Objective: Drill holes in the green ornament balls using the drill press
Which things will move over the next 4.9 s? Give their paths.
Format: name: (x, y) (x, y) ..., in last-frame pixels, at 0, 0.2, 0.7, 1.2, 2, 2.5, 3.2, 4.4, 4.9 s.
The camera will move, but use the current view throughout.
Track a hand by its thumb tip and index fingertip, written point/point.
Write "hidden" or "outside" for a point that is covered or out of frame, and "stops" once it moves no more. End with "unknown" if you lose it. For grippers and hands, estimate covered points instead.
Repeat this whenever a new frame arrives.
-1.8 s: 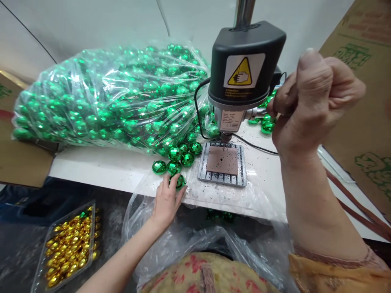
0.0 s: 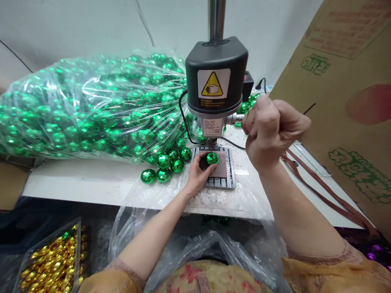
green ornament ball: (211, 160) (212, 159) (212, 159) (211, 159) (194, 231) hidden hidden hidden hidden
green ornament ball: (163, 160) (163, 160) (163, 160) (163, 160) (163, 160) (163, 160) (208, 159) (211, 159) (211, 160)
drill press feed lever: (247, 121) (246, 126) (245, 128) (244, 130) (248, 111) (250, 110) (253, 110) (245, 124) (245, 127)
left hand: (217, 163)/(209, 153) (217, 164)/(210, 153) (216, 164)/(210, 154) (216, 164)/(209, 153) (195, 198)/(195, 193) (184, 170)/(192, 166) (211, 163)/(207, 152) (218, 165)/(211, 153) (217, 165)/(211, 153)
right hand: (263, 97)/(259, 134) (258, 115)/(256, 145) (248, 131)/(263, 152) (238, 143)/(256, 161) (263, 73)/(265, 113) (263, 72)/(262, 113) (265, 66)/(264, 111) (253, 118)/(256, 146) (244, 134)/(259, 155)

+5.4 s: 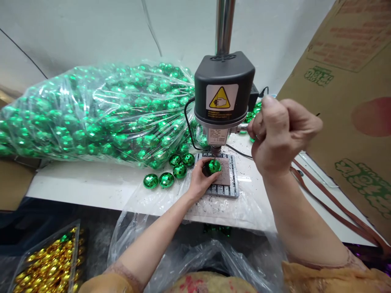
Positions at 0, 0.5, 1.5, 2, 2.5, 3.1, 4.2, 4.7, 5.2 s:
green ornament ball: (180, 171) (180, 171) (208, 165) (214, 166) (215, 166) (215, 166) (208, 229) hidden hidden
green ornament ball: (166, 180) (166, 180) (166, 180) (166, 180) (166, 180) (166, 180) (166, 180) (169, 180) (196, 168)
drill press feed lever: (254, 127) (253, 125) (258, 123) (257, 122) (253, 132) (250, 136) (253, 125) (252, 126) (255, 124)
left hand: (220, 171)/(212, 160) (202, 241)/(206, 226) (210, 166)/(209, 157) (219, 168)/(215, 157) (219, 169)/(215, 158) (219, 169)/(215, 158) (217, 235)/(212, 220) (170, 184)/(172, 175) (197, 169)/(193, 158)
right hand: (264, 102)/(265, 136) (268, 94)/(268, 130) (270, 93)/(272, 128) (269, 90)/(273, 126) (264, 117)/(262, 148) (257, 136)/(266, 159) (267, 95)/(270, 129) (269, 95)/(270, 129) (270, 93)/(272, 130)

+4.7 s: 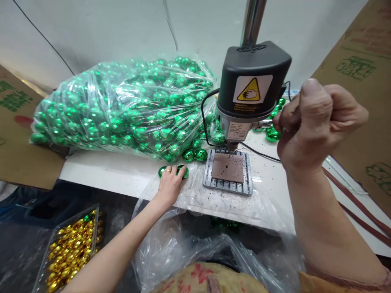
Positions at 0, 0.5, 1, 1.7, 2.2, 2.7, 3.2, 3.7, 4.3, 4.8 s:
green ornament ball: (182, 172) (211, 162) (225, 156) (230, 160) (230, 161) (230, 161) (230, 161) (229, 161) (201, 221) hidden
green ornament ball: (201, 155) (201, 155) (201, 155) (201, 155) (201, 155) (201, 155) (201, 155) (201, 155) (201, 155) (212, 154)
drill press feed lever: (281, 119) (284, 116) (285, 117) (286, 116) (279, 127) (275, 131) (274, 132) (280, 123) (282, 117) (284, 117)
left hand: (182, 176)/(185, 168) (211, 163)/(207, 152) (228, 161)/(218, 153) (234, 167)/(227, 155) (234, 168)/(228, 155) (234, 168)/(228, 155) (234, 168)/(228, 156) (233, 166)/(226, 155) (198, 179)/(206, 171) (214, 157)/(212, 149)
right hand: (307, 85)/(301, 122) (309, 82)/(303, 123) (308, 83)/(304, 123) (310, 82)/(303, 122) (296, 116)/(288, 148) (286, 127)/(290, 154) (280, 139)/(293, 160) (296, 102)/(291, 137) (309, 80)/(303, 120) (310, 82)/(304, 120)

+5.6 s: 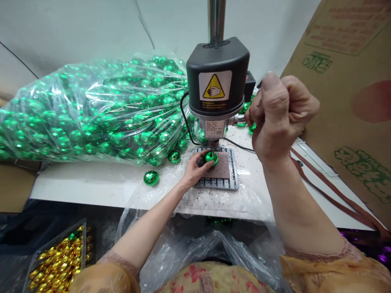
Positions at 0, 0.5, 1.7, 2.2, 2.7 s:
green ornament ball: (211, 159) (214, 160) (214, 160) (201, 170) (186, 184)
left hand: (214, 161)/(210, 150) (218, 165)/(214, 152) (219, 165)/(213, 153) (199, 168)/(196, 160) (178, 179)/(187, 177)
right hand: (268, 76)/(267, 115) (263, 90)/(266, 128) unknown

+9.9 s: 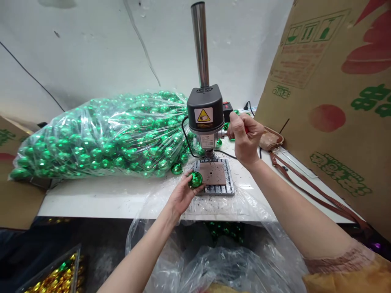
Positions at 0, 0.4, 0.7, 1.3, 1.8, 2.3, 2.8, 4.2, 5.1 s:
green ornament ball: (195, 180) (194, 174) (198, 169) (205, 169) (206, 167) (211, 168) (211, 169) (211, 169) hidden
drill press feed lever: (232, 130) (230, 130) (230, 129) (230, 129) (229, 127) (229, 118) (228, 134) (227, 139) (226, 132)
left hand: (192, 174)/(193, 170) (195, 171)/(195, 166) (200, 169)/(198, 162) (209, 171)/(205, 161) (210, 168)/(204, 161) (215, 172)/(209, 163) (215, 173)/(210, 163) (216, 172)/(210, 163) (183, 167)/(185, 162)
right hand: (232, 115)/(236, 136) (232, 115)/(236, 136) (232, 115)/(238, 135) (232, 114)/(238, 134) (231, 108)/(238, 130) (228, 88)/(232, 113) (230, 124)/(236, 144) (229, 132)/(240, 151) (231, 113)/(239, 134)

